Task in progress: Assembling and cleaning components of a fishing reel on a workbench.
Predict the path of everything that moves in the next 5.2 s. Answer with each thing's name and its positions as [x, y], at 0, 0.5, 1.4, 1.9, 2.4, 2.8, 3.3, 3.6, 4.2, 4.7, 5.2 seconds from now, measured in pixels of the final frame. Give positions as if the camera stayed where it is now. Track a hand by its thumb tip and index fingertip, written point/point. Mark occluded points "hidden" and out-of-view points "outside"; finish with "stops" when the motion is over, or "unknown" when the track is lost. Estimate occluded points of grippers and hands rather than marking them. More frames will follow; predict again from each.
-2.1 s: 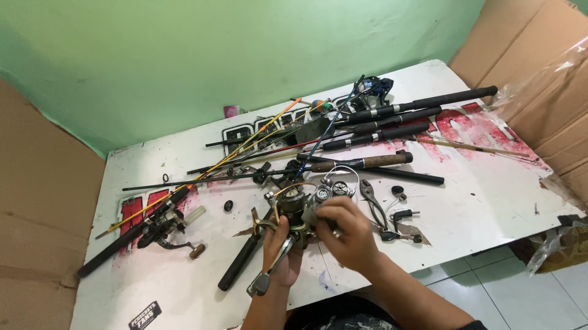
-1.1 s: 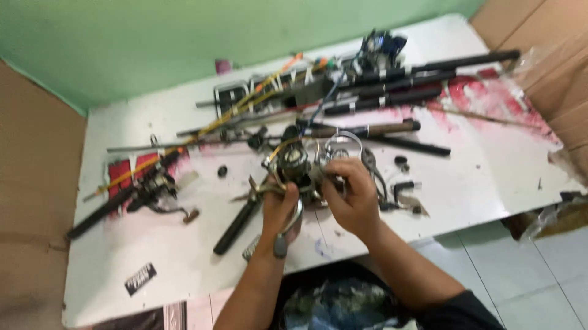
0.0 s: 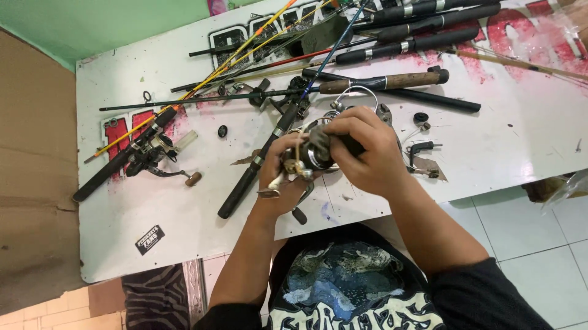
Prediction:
spinning fishing reel with gold bail: [303, 159] [302, 164] [292, 158] [294, 158] [301, 160] [300, 164] [286, 158] [281, 152] [297, 161] [311, 167] [299, 160]
small grey cleaning cloth: [326, 143] [325, 149] [330, 153] [333, 143] [362, 143] [343, 143] [337, 148] [338, 161] [332, 163] [344, 143] [346, 152]
left hand: [324, 169]/[300, 140] [321, 173]/[296, 146] [313, 165]/[281, 140] [315, 171]/[287, 141] [316, 173]/[287, 144] [316, 175]/[291, 149] [304, 175]/[274, 141] [296, 169]/[267, 137] [309, 176]/[295, 141] [317, 189]/[309, 148] [313, 180]/[301, 138]
right hand: [333, 135]/[325, 131] [334, 143]/[324, 140] [340, 151]/[334, 150] [342, 142]/[338, 138] [371, 129]/[361, 119] [324, 135]/[324, 134] [330, 141]/[327, 141] [325, 154]/[319, 152] [323, 159]/[319, 158] [329, 140]/[326, 138] [335, 154]/[328, 149]

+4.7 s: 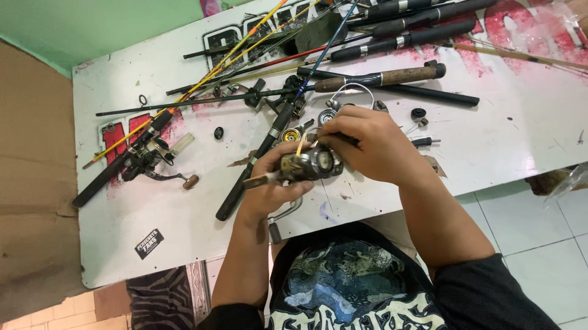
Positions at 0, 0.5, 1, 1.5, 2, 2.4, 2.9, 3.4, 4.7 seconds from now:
spinning fishing reel with gold bail: [309, 164] [296, 157] [287, 151] [292, 153] [291, 148] [295, 157] [295, 156] [291, 150] [300, 160]
small grey cleaning cloth: [340, 139] [343, 148] [336, 128] [321, 154] [317, 154] [322, 157] [324, 156] [340, 133] [332, 143]
left hand: [315, 185]/[306, 145] [310, 177]/[298, 135] [294, 164]/[277, 132] [305, 168]/[290, 134] [298, 166]/[291, 131] [314, 172]/[301, 135] [315, 169]/[301, 133] [305, 167]/[291, 130] [309, 181]/[305, 142]
right hand: [325, 136]/[322, 134] [332, 150]/[325, 146] [331, 137]/[342, 99] [313, 155]/[314, 139] [315, 160]/[313, 148] [314, 161]/[308, 147] [312, 157]/[307, 145] [333, 141]/[333, 121] [325, 151]/[319, 135]

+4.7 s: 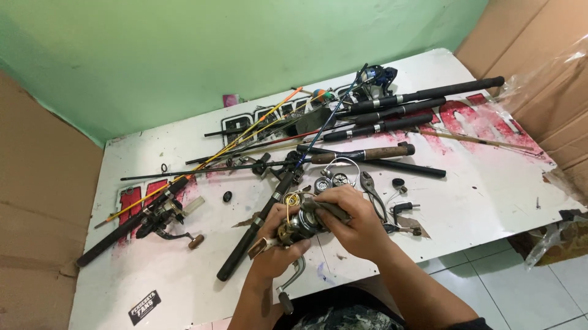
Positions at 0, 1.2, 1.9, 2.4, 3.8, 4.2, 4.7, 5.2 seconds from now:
spinning fishing reel with gold bail: [299, 225] [295, 234] [290, 219] [292, 209] [292, 209] [285, 208] [289, 207] [293, 212]
small grey cleaning cloth: [324, 210] [323, 227] [328, 226] [337, 197] [312, 224] [336, 200] [318, 217] [305, 221]
left hand: [306, 245]/[303, 210] [309, 250]/[307, 213] [297, 236]/[292, 202] [294, 219]/[289, 197] [288, 212]/[288, 194] [288, 215]/[278, 197] [300, 207]/[281, 197] [288, 209]/[288, 200]
right hand: [319, 216]/[315, 203] [322, 231]/[311, 227] [315, 229]/[313, 215] [331, 203]/[332, 190] [318, 230]/[305, 215] [335, 215]/[334, 188] [312, 226]/[313, 203] [308, 227]/[309, 212]

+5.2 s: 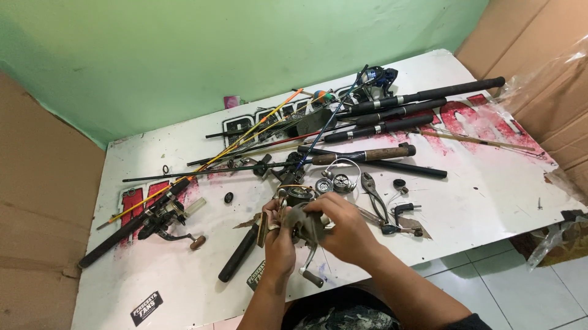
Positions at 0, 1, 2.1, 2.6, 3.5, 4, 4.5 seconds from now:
spinning fishing reel with gold bail: [292, 213] [291, 211] [289, 211] [278, 214] [290, 217] stops
small grey cleaning cloth: [304, 222] [303, 222] [314, 219] [335, 192] [318, 213] [321, 215] [334, 199]
left hand: [287, 210]/[287, 201] [283, 215]/[279, 200] [295, 220]/[279, 197] [263, 207]/[279, 193] [271, 209]/[293, 203] [273, 214]/[293, 206] [270, 204]/[295, 202]
right hand: [307, 227]/[308, 212] [307, 230]/[302, 214] [314, 224]/[311, 208] [333, 202]/[332, 183] [312, 224]/[309, 203] [313, 224]/[312, 206] [329, 213]/[330, 192]

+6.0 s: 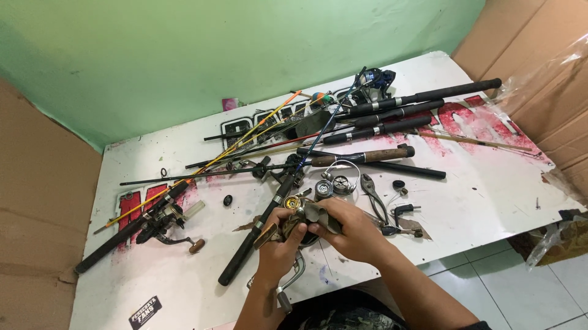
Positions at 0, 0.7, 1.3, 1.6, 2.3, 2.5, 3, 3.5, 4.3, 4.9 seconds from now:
spinning fishing reel with gold bail: [296, 225] [304, 223] [293, 216] stops
small grey cleaning cloth: [321, 217] [334, 191] [324, 204] [310, 224] [316, 221] [316, 222] [314, 224] [317, 217] [320, 222] [315, 231]
left hand: [304, 225]/[299, 218] [312, 236]/[303, 213] [295, 215]/[291, 200] [289, 210]/[290, 201] [292, 213]/[286, 202] [294, 214]/[287, 202] [293, 213]/[286, 203] [292, 203]/[277, 196] [295, 232]/[284, 193] [289, 219]/[290, 207]
right hand: [311, 230]/[313, 213] [333, 200]/[335, 184] [325, 218]/[322, 195] [317, 232]/[311, 217] [315, 225]/[314, 212] [315, 229]/[312, 214] [313, 231]/[310, 215] [325, 224]/[316, 205] [324, 230]/[322, 213] [322, 244]/[317, 224]

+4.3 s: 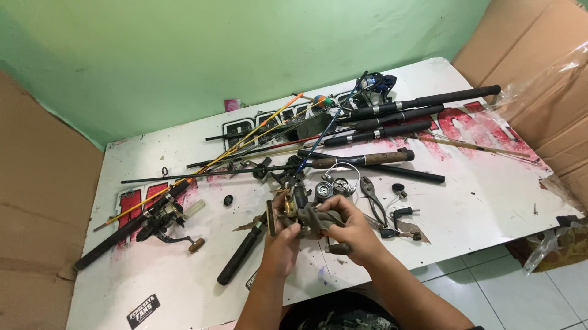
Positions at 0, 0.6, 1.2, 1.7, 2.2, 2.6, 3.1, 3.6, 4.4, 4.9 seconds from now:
spinning fishing reel with gold bail: [297, 211] [294, 212] [288, 212] [296, 213] [294, 215] [289, 224] [287, 224] [289, 227] [295, 230] [294, 230]
small grey cleaning cloth: [322, 221] [317, 230] [323, 208] [317, 215] [315, 218] [329, 218] [324, 220] [316, 228] [326, 227] [341, 212]
left hand: [297, 231]/[287, 192] [291, 218]/[291, 206] [286, 216]/[285, 212] [294, 216]/[284, 200] [293, 216]/[287, 199] [268, 213]/[278, 210] [275, 220]/[283, 213] [270, 222]/[289, 216] [271, 225]/[294, 218] [287, 236]/[290, 211]
right hand: [325, 230]/[324, 213] [323, 242]/[319, 223] [323, 219]/[321, 202] [312, 222]/[310, 208] [310, 228]/[307, 210] [331, 225]/[327, 206] [315, 229]/[319, 215] [311, 231]/[311, 222] [319, 228]/[315, 220] [343, 219]/[343, 206]

